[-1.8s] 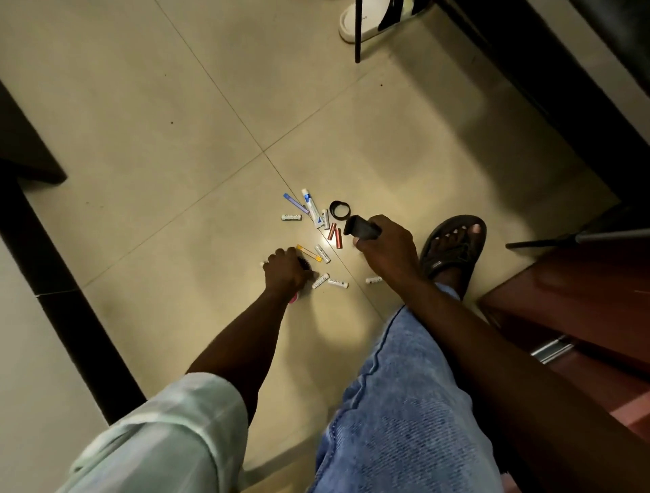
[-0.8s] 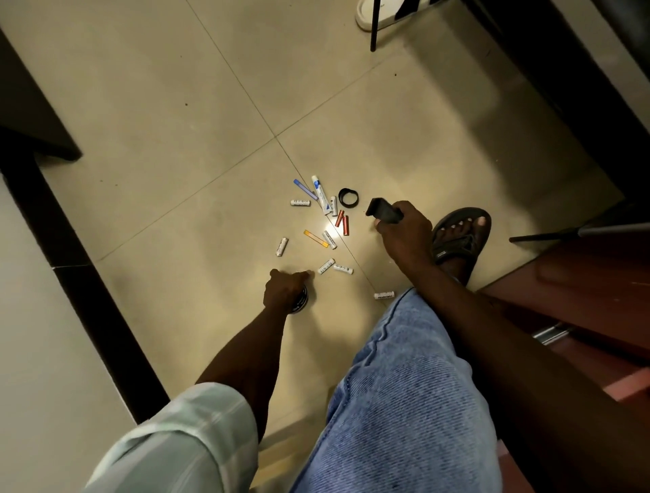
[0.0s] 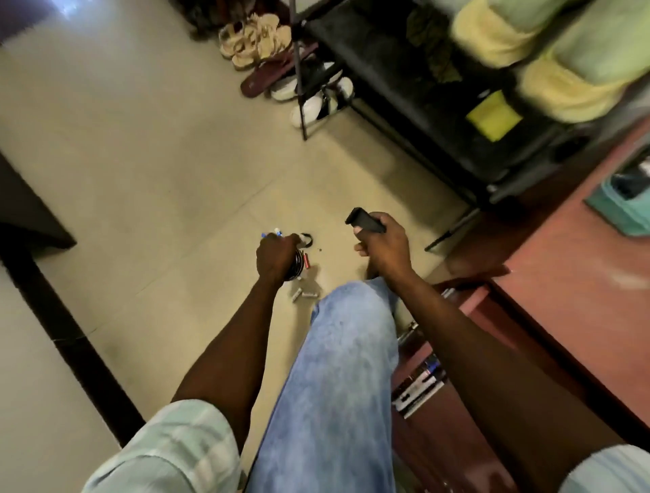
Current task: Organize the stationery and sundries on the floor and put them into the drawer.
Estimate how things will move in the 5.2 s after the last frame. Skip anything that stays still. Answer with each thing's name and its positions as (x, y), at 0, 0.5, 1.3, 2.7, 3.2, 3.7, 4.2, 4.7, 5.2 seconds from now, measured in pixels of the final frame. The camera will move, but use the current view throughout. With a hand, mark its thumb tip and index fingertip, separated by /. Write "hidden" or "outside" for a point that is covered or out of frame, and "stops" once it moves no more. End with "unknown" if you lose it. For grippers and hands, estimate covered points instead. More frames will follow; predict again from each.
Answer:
black plastic mount: (365, 221) (557, 423) (436, 437) (446, 447) stops
round black shoe polish tin: (295, 265) (507, 380) (501, 378) (495, 422) (503, 395) (506, 394) (506, 418) (492, 442) (466, 399)
small pink-lidded jar: hidden (584, 381) (545, 365) hidden (485, 453) (461, 471) stops
left hand: (305, 237)/(296, 245) (594, 383)/(545, 355) (553, 370)/(524, 346) (542, 444)/(519, 423) (571, 403)/(521, 367) (571, 393)/(519, 366) (550, 410)/(512, 398) (550, 371)/(521, 357) (540, 350)/(511, 340)
right hand: (361, 234)/(366, 226) (555, 419)/(551, 411) (439, 443)/(446, 423) (516, 446)/(532, 403) (477, 470)/(484, 446) (466, 459)/(464, 459) (528, 434)/(524, 418) (499, 445)/(510, 440) (470, 416)/(465, 408)

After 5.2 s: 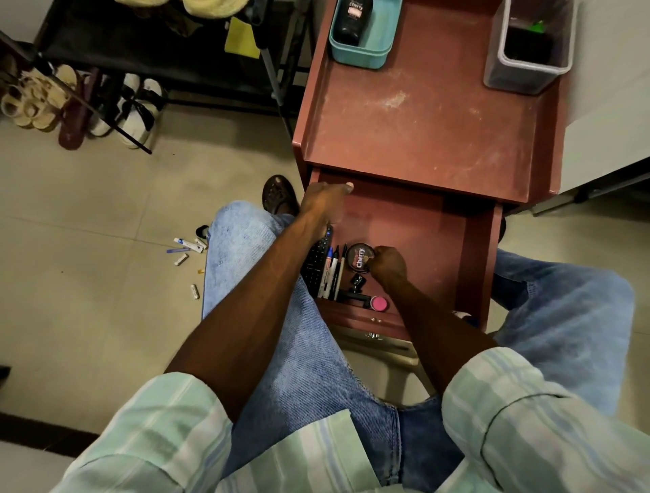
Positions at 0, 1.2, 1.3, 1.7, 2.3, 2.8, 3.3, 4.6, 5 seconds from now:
white and blue tube: (189, 245) (189, 245) (189, 245) (189, 245) (189, 245) (184, 242) (198, 226) (225, 218) (217, 216)
black tape ring: (202, 233) (202, 233) (202, 233) (202, 233) (202, 233) (202, 233) (202, 233) (204, 231) (183, 233)
slim blue lead case: (179, 250) (179, 250) (179, 250) (179, 250) (179, 250) (179, 250) (179, 250) (196, 225) (173, 236)
left hand: (351, 186)/(341, 193) (185, 161)/(187, 157) (152, 185)/(155, 181) (131, 238)/(134, 235) (208, 269)/(212, 272) (195, 246)/(194, 255) (206, 233)/(207, 239) (201, 230)/(195, 229) (179, 238)/(180, 241)
right hand: (370, 266)/(366, 263) (248, 141)/(239, 141) (212, 149)/(205, 152) (188, 177)/(186, 181) (210, 205)/(208, 203) (212, 217)/(209, 215) (197, 218)/(212, 227) (218, 214)/(218, 217) (210, 210)/(213, 213)

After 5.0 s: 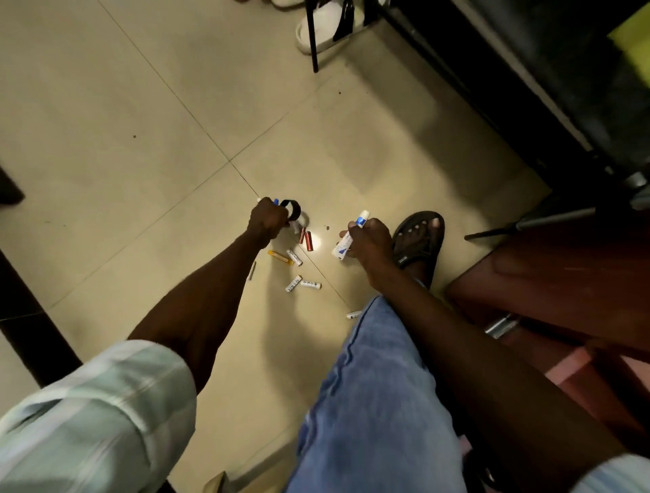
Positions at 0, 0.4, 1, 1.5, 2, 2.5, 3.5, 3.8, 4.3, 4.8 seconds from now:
white and blue tube: (350, 235) (474, 310) outside outside outside outside stops
black tape ring: (289, 210) (389, 224) outside outside outside outside outside outside outside outside
slim blue lead case: (276, 202) (359, 207) outside outside outside outside hidden hidden hidden hidden
left hand: (282, 215)/(280, 215) (381, 238)/(385, 232) outside outside outside outside outside outside outside outside
right hand: (350, 223)/(351, 231) (490, 302)/(483, 310) outside outside outside outside outside outside outside outside

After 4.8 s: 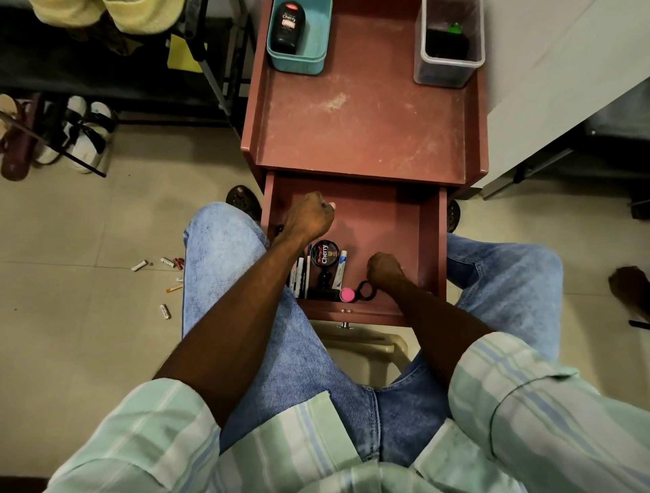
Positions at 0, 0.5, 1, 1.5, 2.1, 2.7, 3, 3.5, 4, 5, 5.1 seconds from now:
black tape ring: (366, 291) (359, 275) (351, 278) stops
slim blue lead case: hidden hidden (325, 205) (333, 232) (359, 255) (361, 286) stops
left hand: (331, 203)/(326, 212) (331, 203)/(326, 212) (330, 208)/(326, 214) (326, 217)/(328, 221) (334, 210)/(331, 214) (339, 206)/(334, 212) (337, 205)/(334, 211) (335, 208)/(329, 215) (285, 174)/(289, 172) (148, 298)/(155, 298) (165, 300)/(170, 300)
right hand: (364, 285)/(367, 282) (367, 276)/(368, 272) (362, 275)/(360, 273) (349, 235)/(343, 234) (361, 254)/(363, 254) (362, 290)/(361, 286) (364, 288)/(363, 285) (368, 273)/(369, 275) (321, 192)/(307, 194) (171, 213)/(166, 220) (179, 219)/(172, 225)

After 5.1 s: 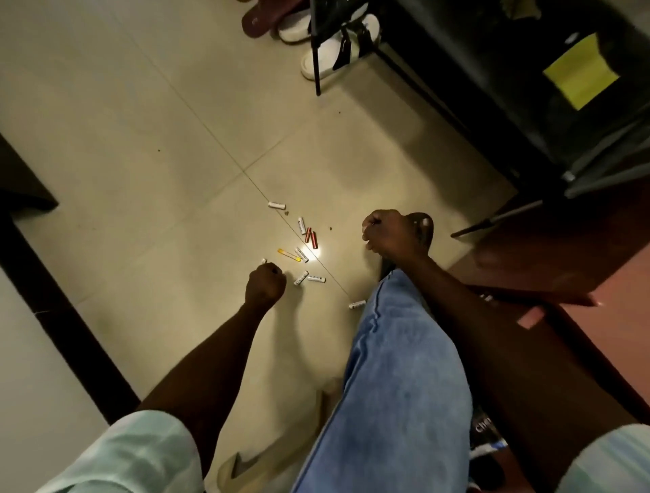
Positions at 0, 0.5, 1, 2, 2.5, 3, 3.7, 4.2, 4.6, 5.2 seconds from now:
slim yellow lead case: (289, 255) (295, 256) (291, 247) outside outside outside outside outside hidden hidden
left hand: (280, 278)/(283, 281) (290, 265)/(288, 255) (282, 262)/(280, 254) outside outside/(608, 480) (613, 484)/(594, 458) (605, 487)/(602, 483) outside (298, 228)/(301, 212) (344, 286)/(338, 275)
right hand: (372, 232)/(363, 235) (356, 237)/(348, 235) (378, 232)/(367, 230) outside outside outside outside outside (477, 238)/(453, 225) (375, 220)/(363, 217)

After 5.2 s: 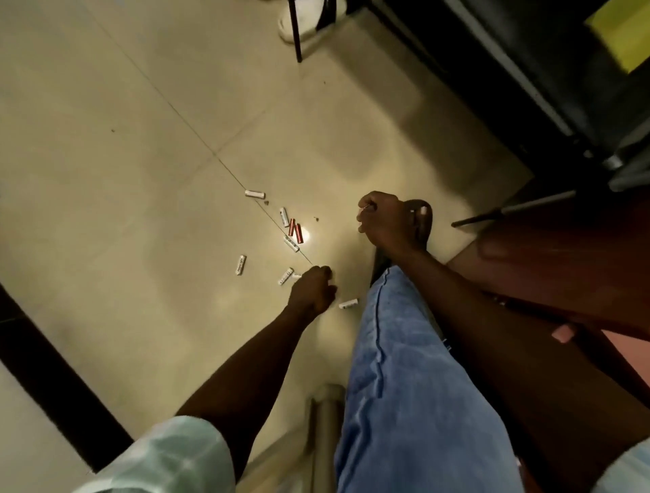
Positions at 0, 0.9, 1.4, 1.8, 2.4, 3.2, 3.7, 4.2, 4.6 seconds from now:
white battery: (348, 303) (340, 229) (345, 236) (348, 236) (351, 236) hidden hidden hidden hidden
white battery: (285, 276) (285, 276) (276, 256) (351, 235) (343, 242) hidden hidden hidden hidden
white battery: (298, 275) (298, 275) (298, 275) (306, 276) (333, 232) hidden hidden hidden hidden
white battery: (291, 244) (291, 244) (291, 244) (291, 244) (291, 244) (299, 250) (341, 232) stops
white battery: (284, 217) (284, 217) (284, 217) (284, 217) (284, 217) (284, 217) (284, 217) (284, 217) (268, 218)
left hand: (334, 288)/(327, 275) (328, 245)/(327, 244) (279, 258)/(277, 262) (296, 268)/(295, 260) (332, 233)/(329, 236) (301, 238)/(300, 252) (252, 263)/(240, 260) (271, 219)/(274, 227) (270, 209)/(271, 210)
right hand: (367, 215)/(354, 211) (334, 224)/(335, 234) (339, 230)/(337, 231) (343, 221)/(338, 226) (343, 215)/(337, 227) (336, 225)/(339, 233) (335, 210)/(330, 232) (332, 214)/(325, 235) (330, 214)/(325, 234)

